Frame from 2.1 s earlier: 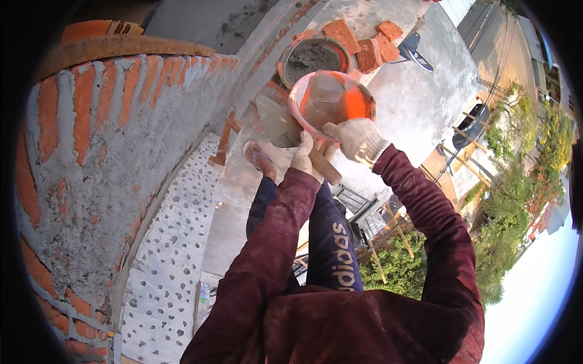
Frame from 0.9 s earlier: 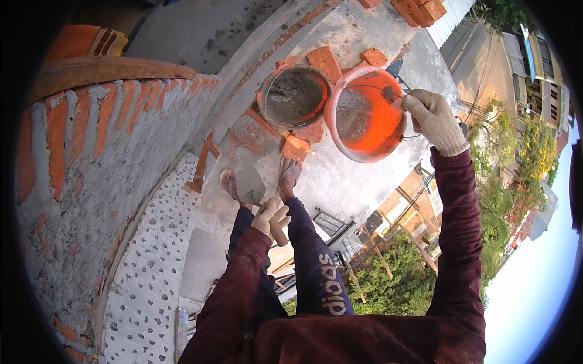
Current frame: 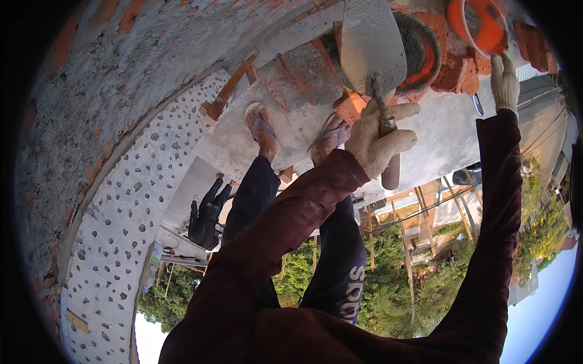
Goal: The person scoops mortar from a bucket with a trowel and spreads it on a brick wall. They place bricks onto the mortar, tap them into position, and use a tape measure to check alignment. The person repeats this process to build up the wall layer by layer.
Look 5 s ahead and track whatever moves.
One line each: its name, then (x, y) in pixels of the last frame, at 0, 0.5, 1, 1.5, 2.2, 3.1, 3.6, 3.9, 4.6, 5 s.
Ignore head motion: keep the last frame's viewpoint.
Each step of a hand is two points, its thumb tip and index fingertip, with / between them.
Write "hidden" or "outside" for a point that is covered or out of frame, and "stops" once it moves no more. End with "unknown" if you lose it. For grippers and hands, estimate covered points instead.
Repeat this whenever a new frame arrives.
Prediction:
mortar bucket with wire handle: (414, 53) (414, 53) (395, 48) (402, 78) (319, 72) (303, 81) (298, 78) (300, 69) (299, 82) (301, 85)
wooden-handled steel trowel: (373, 56) (481, 79) (395, 31) (443, 71) (351, 80) (364, 89) (325, 94) (319, 76) (352, 103) (360, 84)
left hand: (409, 137)/(411, 107) (400, 75)/(351, 34) (360, 26)/(355, 25) (379, 62)/(364, 66) (297, 61)/(293, 62) (311, 65)/(301, 58) (291, 60)/(289, 57) (289, 54)/(282, 57) (302, 68)/(286, 70) (301, 78)/(286, 80)
right hand: (494, 54)/(501, 52) (457, 149)/(454, 143) (418, 68)/(422, 62) (453, 132)/(457, 113) (346, 122)/(350, 114) (388, 119)/(387, 112) (316, 135)/(319, 133) (354, 114)/(334, 116) (367, 123)/(381, 126) (385, 115)/(388, 103)

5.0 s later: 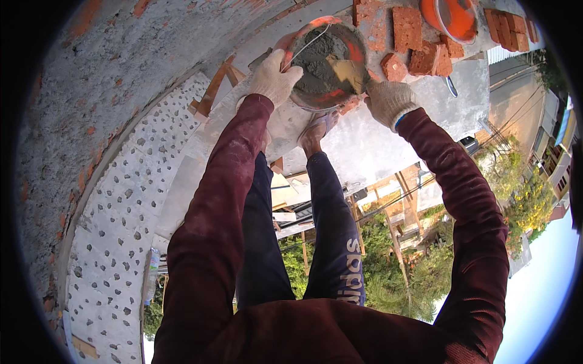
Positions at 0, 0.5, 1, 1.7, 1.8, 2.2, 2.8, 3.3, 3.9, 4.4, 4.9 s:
mortar bucket with wire handle: (323, 64) (319, 67) (321, 65) (352, 71) (360, 73) (410, 70) (396, 72) (395, 60) (389, 76) stops
wooden-handled steel trowel: (348, 73) (342, 74) (312, 90) (351, 92) (360, 100) (419, 70) (375, 88) (387, 78) (513, 243) hidden hidden
left hand: (300, 68)/(284, 70) (295, 67)/(282, 73) (291, 60)/(280, 66) (329, 73)/(313, 72) (341, 72)/(328, 68) (387, 59)/(375, 51) (390, 56)/(376, 55) (383, 26)/(365, 12) (216, 174)/(205, 168) (174, 205)/(181, 190) (135, 236)/(138, 223)
right hand: (373, 98)/(374, 88) (350, 106)/(352, 97) (348, 112)/(331, 125) (354, 111)/(357, 116) (368, 122)/(372, 123) (422, 99)/(423, 95) (380, 107)/(380, 103) (390, 116)/(394, 113) (485, 308)/(494, 289) unknown

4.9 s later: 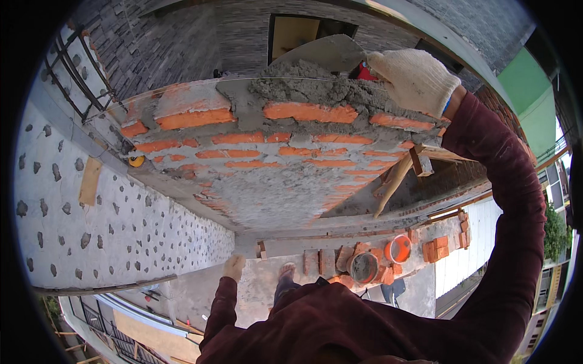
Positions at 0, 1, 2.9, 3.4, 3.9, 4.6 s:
wooden-handled steel trowel: (323, 56) (356, 98) (382, 108) (322, 103) (317, 132) (396, 240)
left hand: (242, 258)/(243, 257) (200, 89)/(203, 78) (203, 102)/(203, 78) (212, 101)/(201, 82) (205, 93)/(203, 78) (172, 74)/(174, 70)
right hand: (387, 77)/(379, 64) (414, 113)/(393, 94) (417, 122)/(412, 147) (361, 124)/(364, 135) (338, 181)/(346, 168) (395, 267)/(399, 267)

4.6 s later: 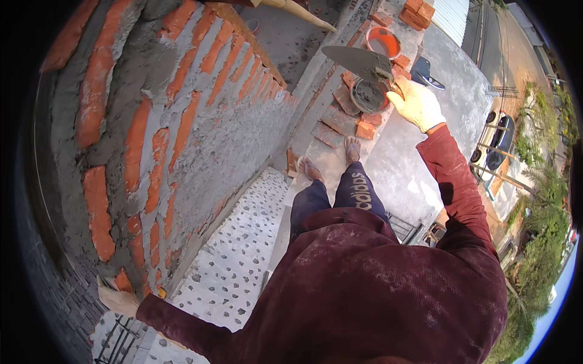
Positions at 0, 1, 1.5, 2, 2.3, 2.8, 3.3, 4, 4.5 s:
wooden-handled steel trowel: (362, 63) (368, 101) (400, 97) hidden (34, 131) (82, 196) (66, 127) (93, 263) (106, 268)
left hand: (100, 287)/(97, 275) (131, 228)/(132, 227) (106, 289)/(105, 284) (107, 262)/(100, 254) (104, 267)/(98, 261) stops
right hand: (394, 95)/(398, 89) (380, 118)/(385, 116) (427, 126)/(424, 121) unknown

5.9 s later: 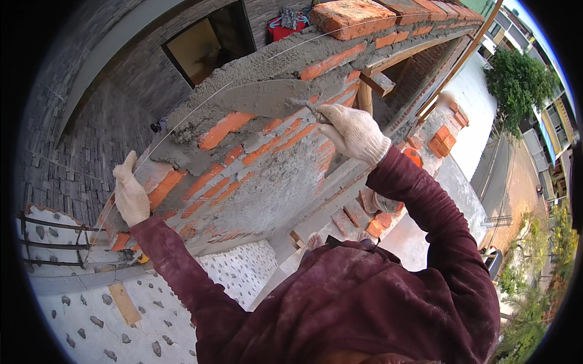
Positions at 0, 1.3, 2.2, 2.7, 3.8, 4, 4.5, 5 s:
wooden-handled steel trowel: (264, 98) (379, 242) (400, 158) (421, 109) (415, 192) (410, 188) (394, 18) (291, 2)
mortar-stained red brick: (356, 214) (356, 214) (363, 200) (360, 161) (228, 57) (237, 62) (256, 49) (273, 47)
left hand: (115, 166)/(129, 154) (362, 217)/(344, 220) (356, 194)/(355, 192) (392, 179)/(363, 140) (254, 67)/(248, 19) (260, 75)/(253, 25) (268, 74)/(256, 26) (268, 66)/(253, 37)
right hand: (323, 127)/(321, 111) (369, 253)/(369, 256) (383, 183)/(383, 181) (407, 146)/(404, 146) (406, 214)/(407, 217) (404, 211)/(405, 213) (426, 91)/(417, 61) (342, 25)/(338, 17)

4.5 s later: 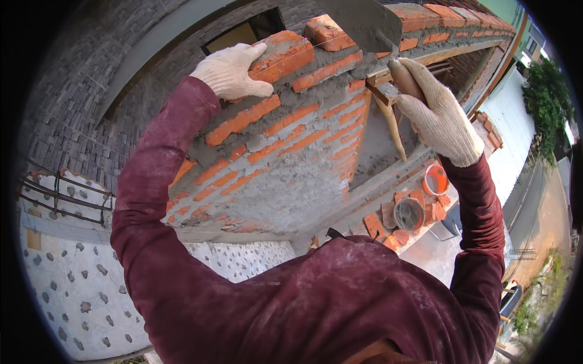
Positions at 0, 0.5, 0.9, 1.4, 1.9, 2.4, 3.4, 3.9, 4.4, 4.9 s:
wooden-handled steel trowel: (366, 24) (268, 24) (265, 24) (242, 37) (241, 47) (238, 58) (414, 178) (438, 203) (423, 225) (409, 227)
mortar-stained red brick: (273, 59) (290, 57) (284, 58) (289, 59) (281, 64) (290, 59) (282, 53) (238, 82) hidden hidden
left hand: (266, 85)/(260, 42) (269, 77)/(257, 51) (256, 81)/(247, 50) (244, 92)/(239, 65) (244, 95)/(236, 67) (248, 88)/(236, 70) (237, 97)/(224, 74) (329, 244)/(327, 239) (374, 245)/(367, 240) (398, 207)/(397, 210)
right hand: (404, 96)/(400, 66) (312, 39)/(314, 31) (315, 40)/(309, 30) (291, 39)/(282, 28) (276, 38)/(286, 32) (264, 36)/(274, 34) (278, 24)/(278, 16) (428, 230)/(429, 228) (425, 237)/(426, 236) (415, 235)/(416, 234)

